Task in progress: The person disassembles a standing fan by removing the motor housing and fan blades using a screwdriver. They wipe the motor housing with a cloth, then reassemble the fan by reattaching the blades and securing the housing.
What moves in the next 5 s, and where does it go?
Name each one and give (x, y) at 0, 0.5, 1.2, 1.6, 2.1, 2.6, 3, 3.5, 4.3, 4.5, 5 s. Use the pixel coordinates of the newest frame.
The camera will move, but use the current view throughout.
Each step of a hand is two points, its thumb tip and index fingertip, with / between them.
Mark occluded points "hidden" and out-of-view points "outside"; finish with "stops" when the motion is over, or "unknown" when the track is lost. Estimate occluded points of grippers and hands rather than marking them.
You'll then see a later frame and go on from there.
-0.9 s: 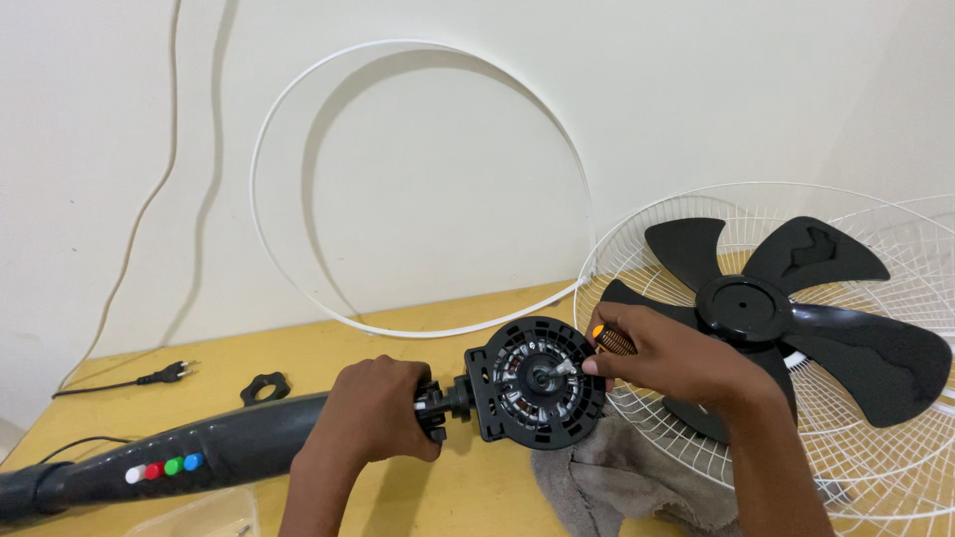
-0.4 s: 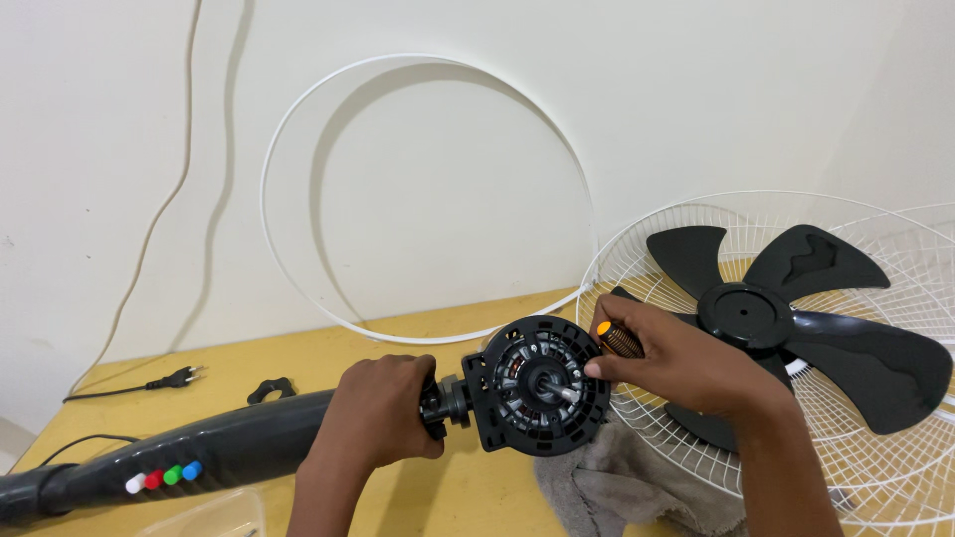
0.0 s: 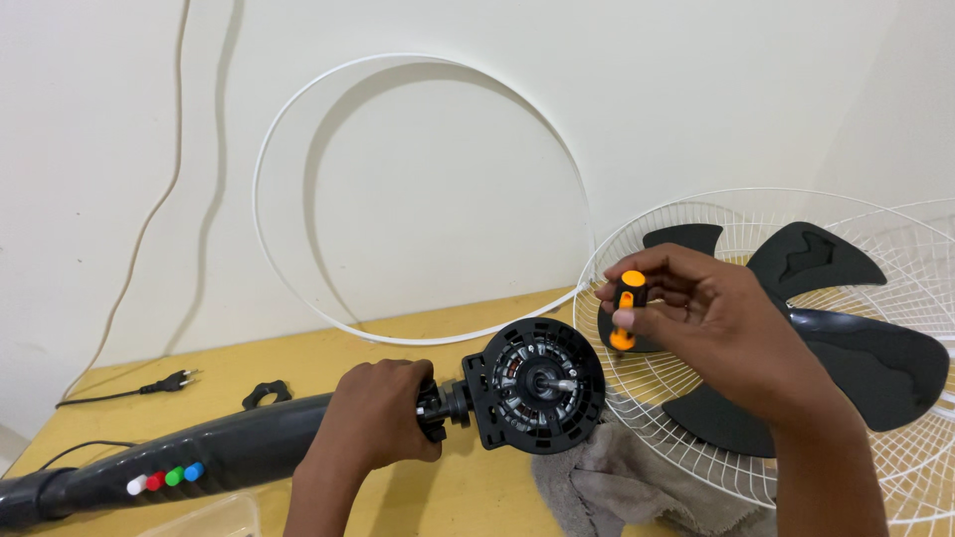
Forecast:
orange and black screwdriver: (627, 313) (601, 326) (599, 327) (593, 339) (587, 346) (591, 339) (590, 338) (619, 300) (593, 319) stops
left hand: (427, 448)/(411, 406) (428, 445)/(411, 406) (424, 416)/(406, 373) (426, 414)/(410, 373) (426, 418)/(409, 383) (423, 409)/(440, 335) (420, 410)/(443, 321) (420, 411)/(445, 327) (424, 418)/(451, 332) stops
right hand: (629, 318)/(615, 284) (610, 338)/(598, 298) (554, 419)/(558, 315) (551, 437)/(582, 330) (550, 440)/(573, 327) (560, 405)/(559, 317) (557, 413)/(561, 316) (623, 312)/(620, 233) (588, 336)/(575, 275) stops

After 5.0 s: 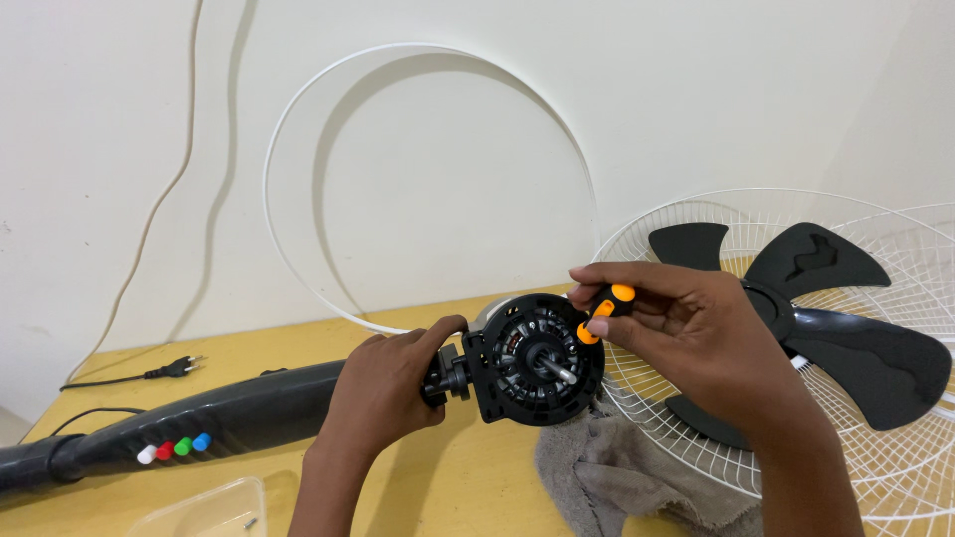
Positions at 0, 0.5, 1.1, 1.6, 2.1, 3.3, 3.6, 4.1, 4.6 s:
orange and black screwdriver: (603, 315) (597, 321) (585, 318) (577, 328) (593, 323) (586, 309) (608, 299) (608, 329) hidden
left hand: (433, 411)/(460, 322) (431, 413)/(458, 323) (431, 418)/(463, 329) (433, 419)/(463, 333) (429, 420)/(454, 339) (427, 416)/(456, 328) (426, 413)/(453, 326) (425, 416)/(454, 330) (421, 397)/(435, 328)
right hand: (597, 325)/(585, 273) (593, 333)/(570, 294) (574, 334)/(552, 282) (588, 347)/(560, 309) (576, 334)/(571, 326) (604, 316)/(589, 271) (628, 299)/(618, 261) (579, 348)/(576, 336) (558, 331)/(567, 336)

